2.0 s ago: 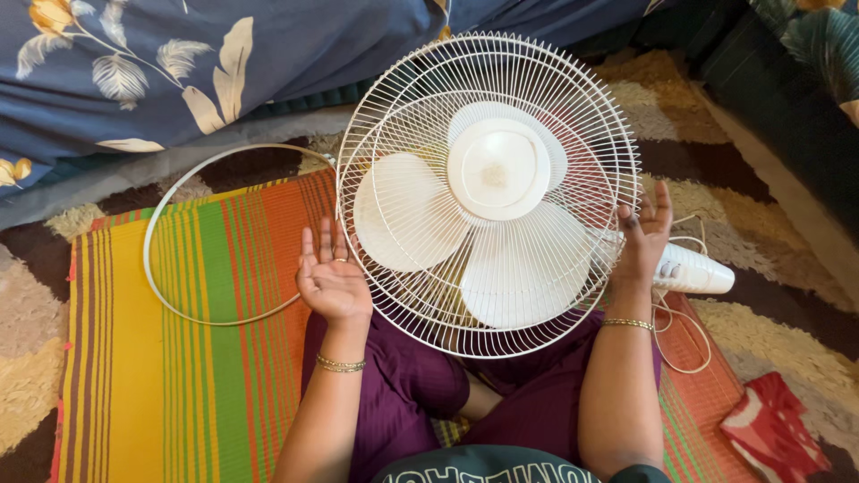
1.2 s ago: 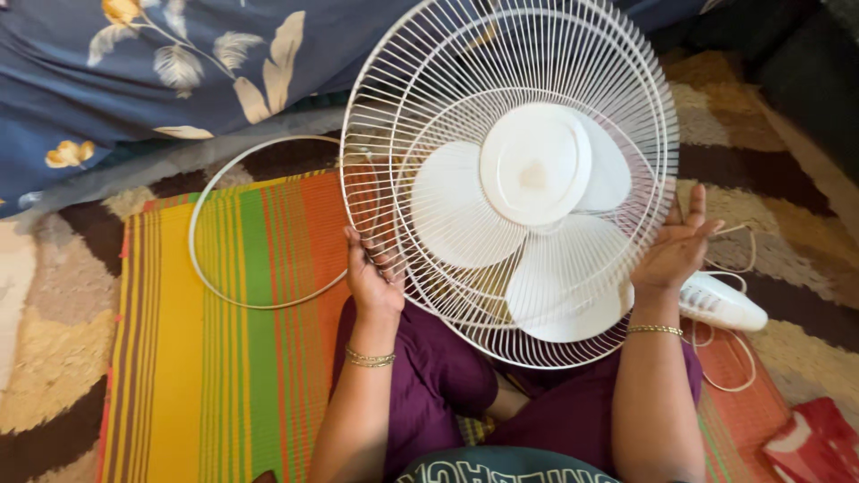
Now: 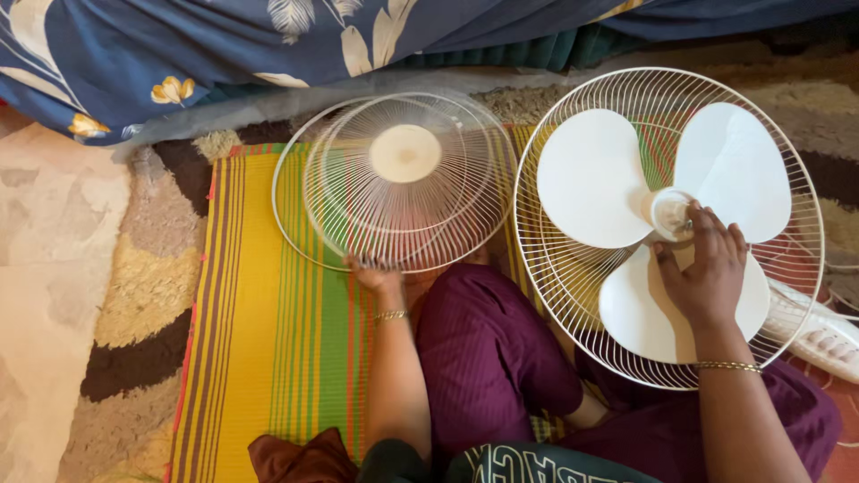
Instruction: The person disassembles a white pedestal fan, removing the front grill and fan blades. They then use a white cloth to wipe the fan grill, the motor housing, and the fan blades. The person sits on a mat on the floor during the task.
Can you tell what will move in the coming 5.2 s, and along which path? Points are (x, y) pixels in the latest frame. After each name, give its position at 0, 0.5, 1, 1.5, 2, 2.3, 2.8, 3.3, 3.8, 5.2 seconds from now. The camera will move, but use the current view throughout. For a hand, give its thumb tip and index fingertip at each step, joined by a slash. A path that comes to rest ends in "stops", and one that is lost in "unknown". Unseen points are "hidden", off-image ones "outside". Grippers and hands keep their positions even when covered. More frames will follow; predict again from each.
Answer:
white wire front fan grill with round center plate: (407, 169) (448, 154) stops
white three-blade fan propeller: (671, 220) (668, 225) (669, 233) (671, 221) (679, 227) (669, 222) (671, 225) (668, 232) (672, 231) (683, 246)
small white blade cap nut: (675, 213) (675, 213) (675, 213) (675, 213) (675, 213) (670, 219) (663, 220) (661, 226) (664, 225) (670, 247)
white fan body with rear wire grill: (668, 228) (662, 237) (646, 236) (645, 223) (645, 227) (648, 234) (647, 237) (648, 242) (654, 244) (661, 255)
left hand: (345, 262)/(355, 251) (536, 208)/(514, 163) (659, 262)/(643, 189) (659, 256)/(637, 179) (667, 254)/(647, 188) (657, 249)/(634, 195) (653, 241)/(642, 192) (653, 265)/(647, 198) (663, 268)/(634, 212) (633, 275)/(653, 218)
right hand: (659, 246)/(691, 210) (655, 249)/(686, 213) (662, 253)/(683, 220) outside outside (678, 237)/(693, 226) (652, 228)/(679, 231) (652, 239)/(677, 235) (660, 222)/(689, 242) (658, 257)/(695, 246)

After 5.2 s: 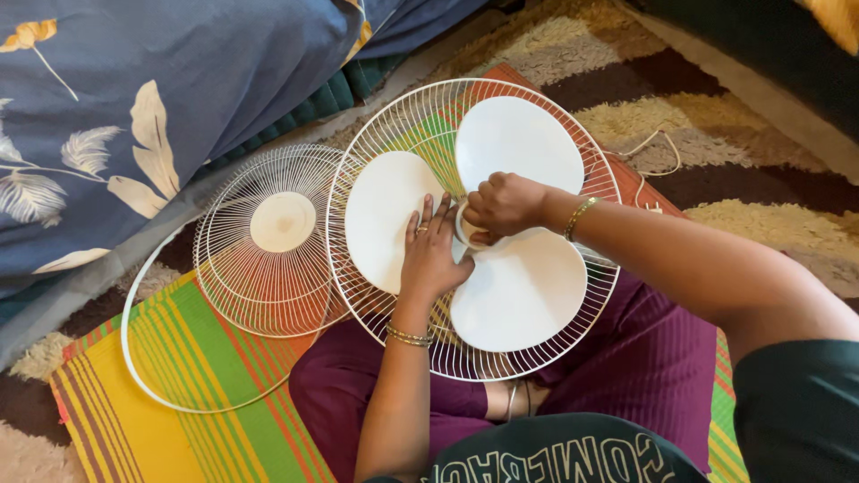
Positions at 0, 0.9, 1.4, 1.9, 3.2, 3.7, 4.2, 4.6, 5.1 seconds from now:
white fan body with rear wire grill: (475, 229) (470, 226) (466, 223) (461, 221) (462, 219) (460, 218) (454, 212) stops
left hand: (465, 258)/(452, 205) (480, 251)/(444, 205) (482, 248)/(442, 206) (477, 250)/(449, 208) (474, 242)/(458, 211) (483, 237)/(460, 200) (469, 236)/(455, 201) (474, 235)/(458, 199) (485, 240)/(455, 201)
right hand: (471, 235)/(490, 212) (487, 236)/(487, 207) (520, 221)/(514, 200) (512, 228)/(506, 223) (481, 255)/(487, 212) (486, 235)/(497, 209) (466, 225)/(476, 205) (467, 229)/(479, 209) (473, 223)/(486, 203)

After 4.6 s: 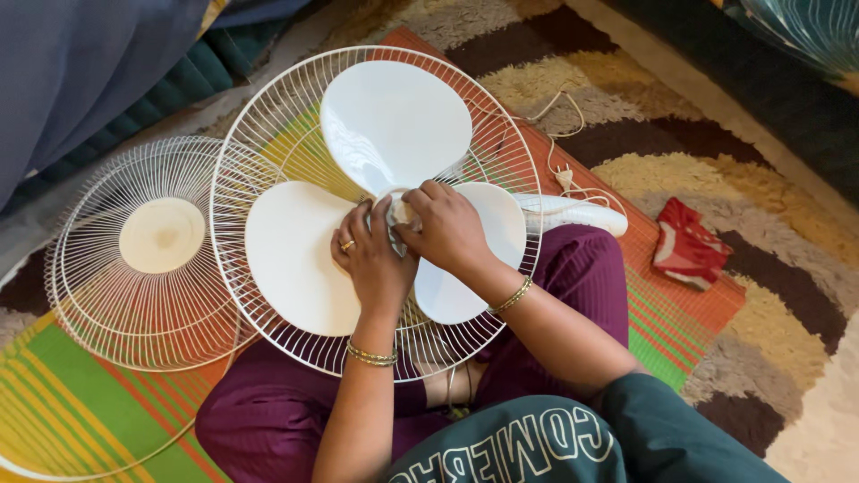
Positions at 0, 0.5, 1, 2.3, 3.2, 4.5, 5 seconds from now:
small white blade cap nut: (401, 211) (402, 212) (539, 119) (524, 172) stops
white fan body with rear wire grill: (380, 215) (381, 217) (386, 216) (392, 218) (391, 225) (408, 217) (408, 217)
left hand: (409, 233)/(387, 198) (421, 237)/(384, 201) (429, 236)/(387, 202) (431, 244)/(392, 204) (432, 254)/(380, 204) (413, 247)/(368, 199) (287, 250)/(247, 234)
right hand: (401, 229)/(410, 206) (406, 223)/(416, 199) (545, 112)/(547, 118) (552, 118)/(562, 116) (761, 440)/(761, 431) (465, 204)/(472, 207) (475, 210)/(473, 221)

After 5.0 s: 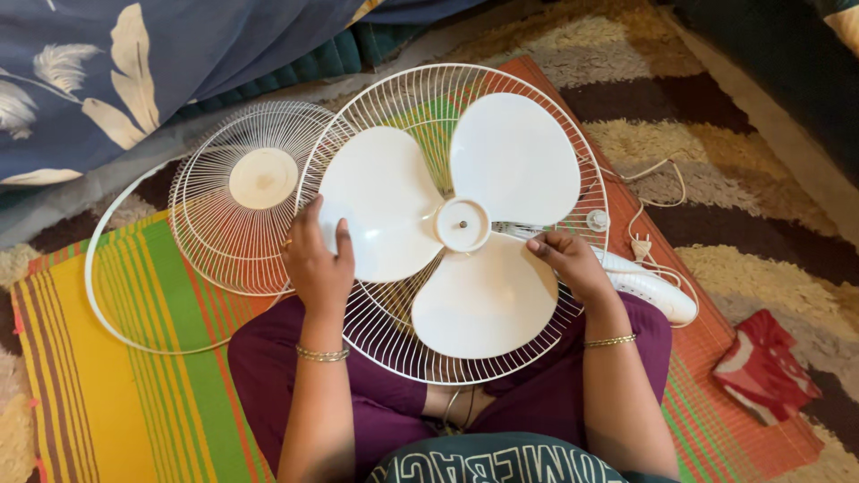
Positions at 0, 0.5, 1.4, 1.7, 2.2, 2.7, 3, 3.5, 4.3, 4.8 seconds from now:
white three-blade fan propeller: (462, 224) (467, 225) (493, 251) (484, 255) (375, 146) (216, 89) (186, 168) (241, 176) (256, 191) (253, 184)
white fan body with rear wire grill: (454, 224) (454, 224) (454, 224) (454, 224) (473, 224) stops
left hand: (343, 220)/(316, 196) (345, 221)/(308, 197) (365, 260)/(304, 213) (340, 244)/(364, 232) (279, 238)/(296, 207) (258, 234)/(268, 212) (279, 235)/(286, 218) (309, 220)/(319, 213) (305, 241)/(305, 242) (318, 231)/(303, 236)
right hand: (529, 242)/(525, 252) (540, 226)/(525, 218) (569, 235)/(537, 228) (553, 249)/(542, 226) (475, 257)/(482, 234) (461, 235)/(477, 206) (459, 237)/(475, 207) (459, 237)/(477, 214) (458, 242)/(475, 214) (465, 246)/(482, 215)

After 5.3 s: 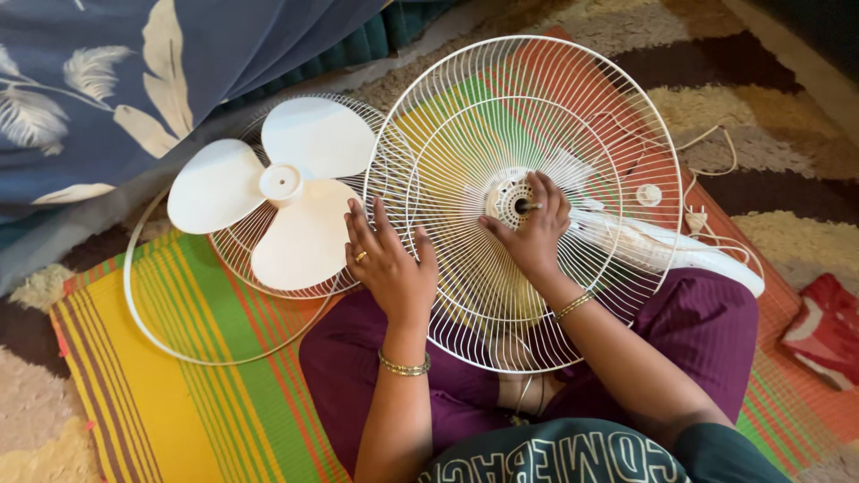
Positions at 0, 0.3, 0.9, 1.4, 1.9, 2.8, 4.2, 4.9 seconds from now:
left hand: (418, 229)/(373, 199) (419, 231)/(388, 202) (493, 276)/(460, 225) (494, 278)/(461, 226) (498, 279)/(464, 227) (502, 205)/(500, 177) (502, 178)/(502, 175) (506, 189)/(503, 188)
right hand: (479, 225)/(533, 176) (472, 225)/(532, 176) (473, 216)/(532, 176) (482, 222)/(521, 174) (485, 224)/(518, 173) (491, 225)/(535, 180) (495, 237)/(528, 183) (500, 244)/(521, 186)

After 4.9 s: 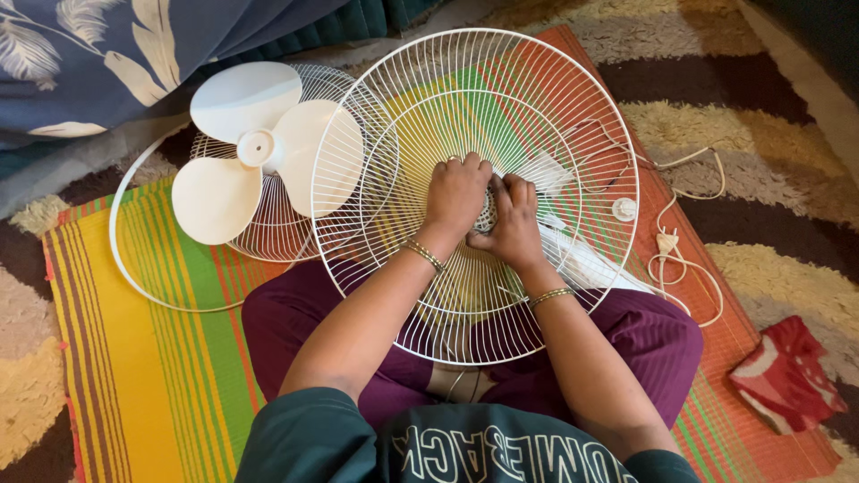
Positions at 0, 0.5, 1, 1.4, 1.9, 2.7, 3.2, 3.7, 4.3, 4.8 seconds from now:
left hand: (480, 178)/(478, 176) (478, 179)/(477, 179) (475, 180)/(471, 182) (466, 188)/(465, 187) (457, 196)/(470, 181) (468, 193)/(485, 183) (474, 194)/(480, 186) (473, 202)/(477, 188) (470, 205)/(469, 188) (468, 211)/(465, 192)
right hand: (469, 232)/(498, 178) (471, 237)/(494, 181) (472, 239)/(491, 183) (471, 240)/(484, 181) (465, 232)/(495, 177) (476, 247)/(509, 187) (461, 241)/(497, 190) (467, 249)/(493, 196) (473, 251)/(487, 190) (481, 245)/(482, 189)

